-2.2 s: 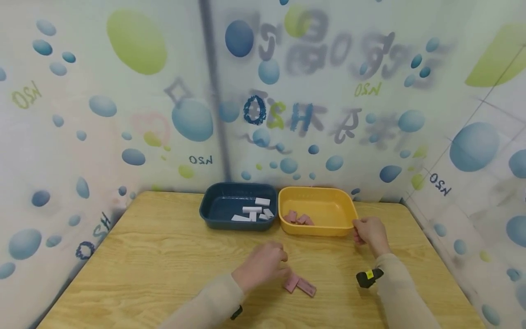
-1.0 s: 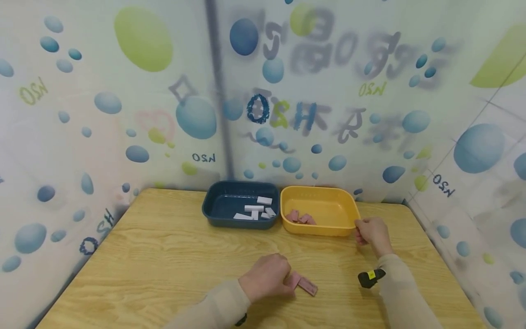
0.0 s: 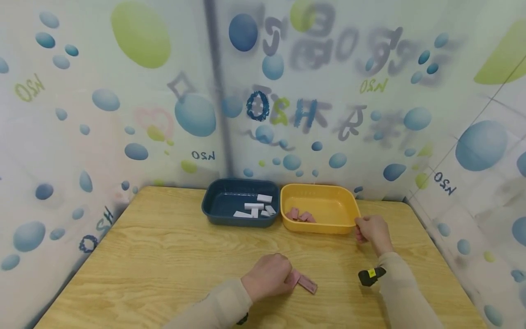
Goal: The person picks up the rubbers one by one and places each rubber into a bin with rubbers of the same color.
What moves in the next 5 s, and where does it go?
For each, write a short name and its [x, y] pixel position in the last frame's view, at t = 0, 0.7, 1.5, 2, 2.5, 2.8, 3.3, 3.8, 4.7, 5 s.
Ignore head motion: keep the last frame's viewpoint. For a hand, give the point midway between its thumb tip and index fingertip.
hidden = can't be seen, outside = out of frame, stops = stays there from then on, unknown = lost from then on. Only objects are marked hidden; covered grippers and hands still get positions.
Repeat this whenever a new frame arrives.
pink rectangular rubber: [293, 279] [294, 273] [294, 264] [295, 254] [299, 241] [301, 235] [300, 227] [302, 220] [304, 216] [306, 216]
left hand: [284, 284] [281, 284] [284, 267] [288, 255] [290, 244] [291, 238] [292, 229] [294, 219] [296, 219] [299, 217]

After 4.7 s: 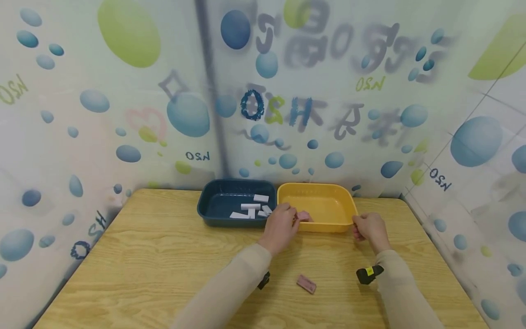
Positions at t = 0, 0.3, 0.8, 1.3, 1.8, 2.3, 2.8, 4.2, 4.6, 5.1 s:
left hand: [293, 219] [296, 217] [300, 215] [300, 215] [303, 218] [306, 224] [305, 233] [303, 276] [299, 283] [294, 282]

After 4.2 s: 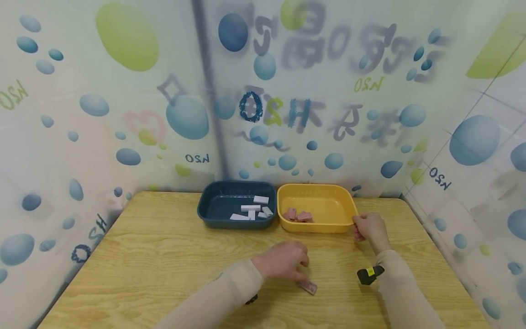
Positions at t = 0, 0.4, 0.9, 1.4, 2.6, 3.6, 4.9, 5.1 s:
pink rectangular rubber: [307, 285] [307, 285] [307, 286] [307, 285] [310, 270] [311, 240] [303, 212] [300, 211]
left hand: [304, 277] [299, 284] [295, 283] [296, 283] [302, 269] [302, 240] [294, 214] [292, 214]

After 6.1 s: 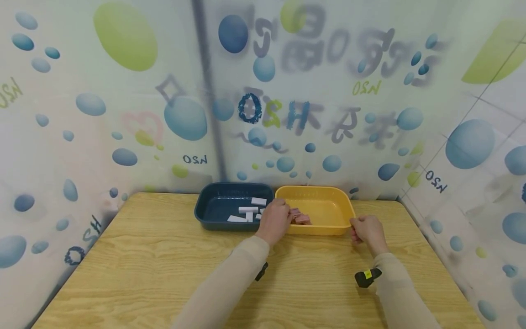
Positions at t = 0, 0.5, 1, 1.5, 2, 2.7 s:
left hand: [287, 214] [286, 213] [283, 212] [266, 209] [236, 208] [195, 202]
right hand: [348, 225] [348, 225] [348, 225] [348, 225] [350, 226] [342, 203]

